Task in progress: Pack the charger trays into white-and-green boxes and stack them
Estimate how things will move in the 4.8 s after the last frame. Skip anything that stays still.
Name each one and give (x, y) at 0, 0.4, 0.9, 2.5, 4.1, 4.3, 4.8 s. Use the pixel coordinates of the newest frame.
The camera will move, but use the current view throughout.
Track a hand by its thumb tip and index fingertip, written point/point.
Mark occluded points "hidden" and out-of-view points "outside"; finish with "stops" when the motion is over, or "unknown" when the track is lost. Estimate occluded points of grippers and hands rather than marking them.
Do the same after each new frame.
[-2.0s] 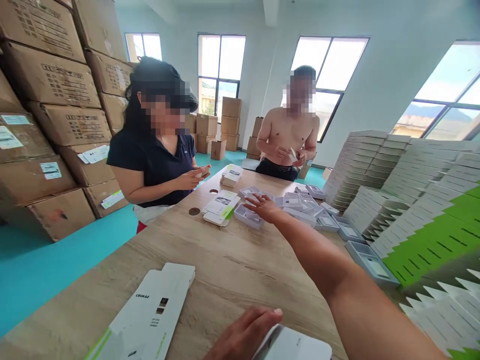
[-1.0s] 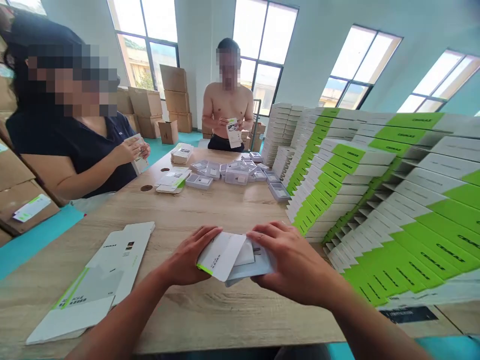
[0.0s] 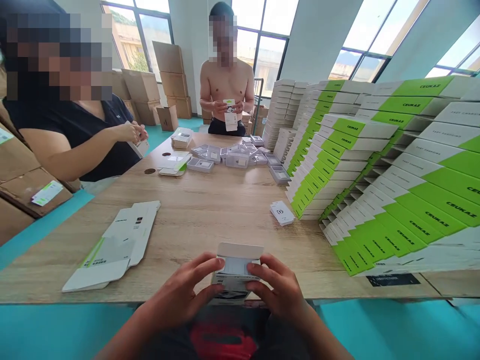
white-and-green box: (239, 272) (233, 282) (234, 284) (366, 112) stops
white-and-green box: (175, 162) (175, 162) (175, 162) (175, 162) (170, 162) (174, 159) (228, 209)
left hand: (215, 284)/(223, 264) (206, 292)/(217, 295) (219, 285)/(227, 271) (227, 271)/(235, 264) (169, 167)/(164, 164) (170, 156)/(173, 167) (225, 223)/(208, 195)
right hand: (253, 284)/(246, 270) (253, 291)/(248, 290) (244, 286)/(242, 284) (240, 223)/(236, 215) (232, 230)/(229, 233) (231, 227)/(228, 227) (238, 205)/(226, 204)

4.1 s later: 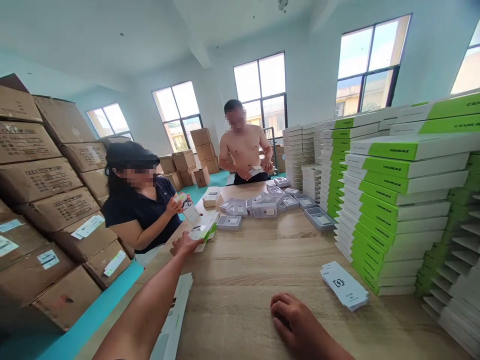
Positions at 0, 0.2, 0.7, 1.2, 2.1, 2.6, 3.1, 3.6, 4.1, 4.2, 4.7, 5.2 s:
white-and-green box: (203, 227) (204, 228) (264, 296) (261, 352) outside (291, 330) outside (294, 356) (300, 352) (295, 353) (288, 347) outside
left hand: (202, 233)/(198, 229) (201, 228)/(204, 235) (263, 323)/(239, 269) outside/(286, 338) (256, 308)/(282, 317) unknown
right hand: (278, 320)/(274, 326) (276, 316)/(272, 315) (274, 298)/(260, 290) (281, 319)/(271, 303) (301, 308)/(280, 319) (315, 306)/(283, 307) (334, 358)/(290, 337) (296, 333)/outside (311, 348)/outside (310, 342)/outside outside (302, 359)/(306, 354)

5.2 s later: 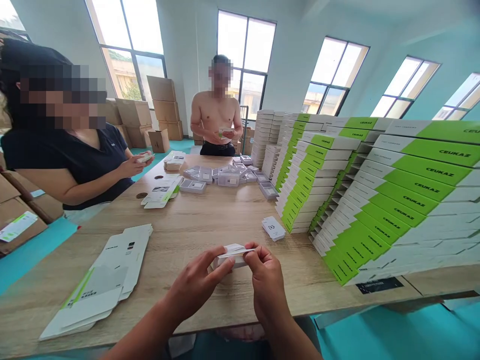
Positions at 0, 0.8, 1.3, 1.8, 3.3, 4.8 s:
white-and-green box: (235, 256) (232, 257) (230, 248) (221, 230) (215, 227) (202, 216)
left hand: (221, 267)/(233, 259) (221, 270)/(227, 260) (211, 250)/(213, 233) (217, 235)/(221, 223) (211, 234)/(210, 222) (202, 223)/(198, 216)
right hand: (243, 251)/(246, 251) (244, 253)/(242, 256) (244, 252)/(243, 234) (268, 238)/(267, 228) (229, 230)/(220, 220) (245, 275)/(248, 282)

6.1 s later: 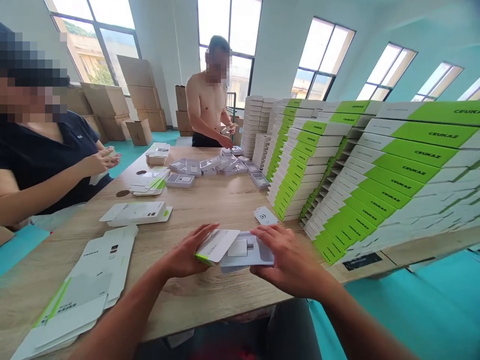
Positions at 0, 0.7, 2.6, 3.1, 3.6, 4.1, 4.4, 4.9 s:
white-and-green box: (217, 246) (233, 269) (230, 296) (258, 189) (325, 116) stops
plastic charger tray: (246, 252) (238, 239) hidden hidden hidden hidden hidden hidden
white-and-green box: (139, 212) (139, 212) (139, 212) (139, 212) (139, 212) (139, 212) (149, 211) (208, 239)
left hand: (208, 262)/(218, 226) (231, 272)/(225, 243) (219, 330)/(211, 291) unknown
right hand: (254, 269)/(249, 236) (255, 269)/(262, 234) (252, 304)/(246, 304) (269, 210)/(272, 179) (261, 186)/(261, 176) (229, 252)/(228, 255) (229, 250)/(228, 257) (263, 224)/(259, 216)

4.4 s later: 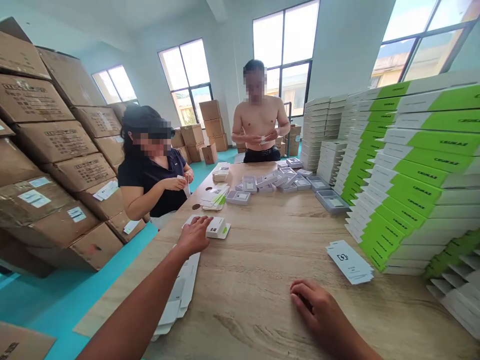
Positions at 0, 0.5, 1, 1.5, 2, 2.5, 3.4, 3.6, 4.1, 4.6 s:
white-and-green box: (212, 226) (267, 273) (261, 247) (261, 251) (270, 278) (256, 270) (237, 250) (245, 263) (274, 301) (273, 304)
small white printed card: (349, 260) (349, 260) (347, 260) (349, 262) (284, 289) hidden hidden hidden hidden hidden
plastic charger tray: (239, 197) (239, 197) (239, 197) (239, 197) (239, 197) (239, 197) (266, 250) (282, 285) outside outside
left hand: (204, 241)/(210, 219) (239, 272)/(270, 311) (256, 272)/(255, 235) (262, 272)/(263, 256) (265, 290)/(275, 258) (256, 273)/(253, 244) (250, 266)/(239, 229) (254, 284)/(248, 240) (259, 320)/(277, 275) (262, 337)/(282, 277)
right hand: (292, 296)/(291, 304) (343, 269)/(336, 254) (354, 272)/(350, 273) (356, 269)/(357, 280) (301, 307)/(289, 297) (255, 221)/(253, 212) (256, 271)/(261, 250) (287, 311)/(285, 297) outside outside/(335, 325)

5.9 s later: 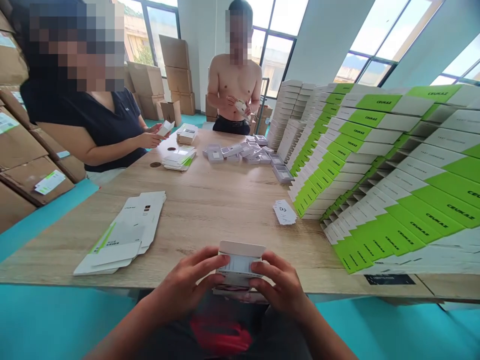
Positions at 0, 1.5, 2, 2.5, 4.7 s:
white-and-green box: (240, 268) (245, 275) (290, 180) (389, 94) (389, 94)
small white printed card: (284, 211) (284, 211) (284, 211) (284, 211) (280, 202)
left hand: (218, 273)/(231, 261) (232, 290)/(232, 260) unknown
right hand: (253, 280)/(249, 270) (272, 274)/(272, 256) (302, 200)/(307, 172) (314, 132)/(318, 120) (288, 204)/(279, 200)

